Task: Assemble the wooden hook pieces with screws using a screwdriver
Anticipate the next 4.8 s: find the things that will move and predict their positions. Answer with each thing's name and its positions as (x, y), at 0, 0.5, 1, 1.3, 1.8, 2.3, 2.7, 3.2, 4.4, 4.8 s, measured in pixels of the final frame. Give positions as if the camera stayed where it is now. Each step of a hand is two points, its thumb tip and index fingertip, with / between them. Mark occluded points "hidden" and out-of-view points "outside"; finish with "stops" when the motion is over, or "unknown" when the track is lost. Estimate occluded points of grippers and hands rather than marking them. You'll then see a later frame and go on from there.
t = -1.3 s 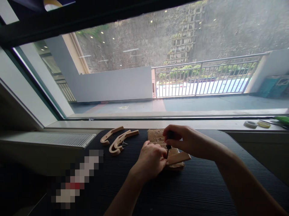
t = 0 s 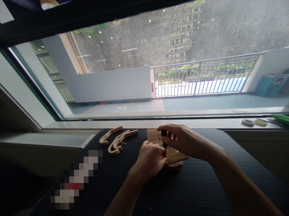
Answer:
right hand: (164, 138)/(156, 133) (165, 137)/(158, 133) (170, 136)/(158, 132) (168, 135)/(160, 131) (167, 137)/(163, 135) (165, 137)/(164, 134) (169, 136)/(163, 135) (168, 135)/(160, 132) (165, 139)/(158, 135) (168, 138)/(157, 133)

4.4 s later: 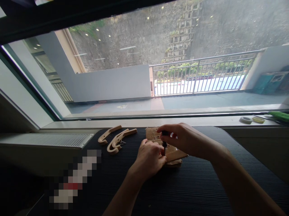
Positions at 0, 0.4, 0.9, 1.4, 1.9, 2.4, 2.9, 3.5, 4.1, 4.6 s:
right hand: (164, 137)/(156, 133) (166, 136)/(156, 132) (166, 134)/(157, 131) (167, 135)/(155, 131) (166, 134)/(158, 131) (168, 133)/(158, 131) stops

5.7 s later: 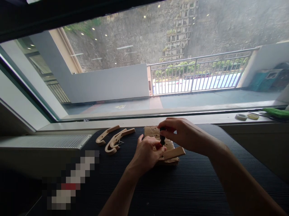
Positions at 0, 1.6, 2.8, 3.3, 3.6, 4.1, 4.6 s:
black-handled screwdriver: (163, 138) (179, 151) (171, 139) (165, 138) (166, 138) (164, 143) (175, 136)
left hand: (165, 148)/(162, 152) (160, 158)/(160, 157) (160, 159)/(158, 159) (161, 159)/(159, 157) (161, 159)/(158, 158) (162, 160)/(159, 159) (159, 158)/(157, 158)
right hand: (162, 132)/(157, 131) (180, 155)/(174, 150) (164, 139)/(165, 140) (162, 138)/(164, 136) (163, 138)/(165, 136) (162, 139)/(164, 139) (173, 135)/(171, 130)

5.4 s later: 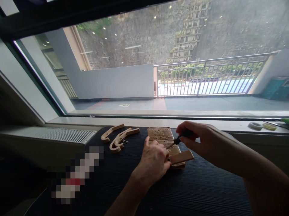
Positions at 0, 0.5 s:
black-handled screwdriver: (180, 138) (185, 143)
right hand: (182, 138)/(178, 134) (187, 142)/(184, 140)

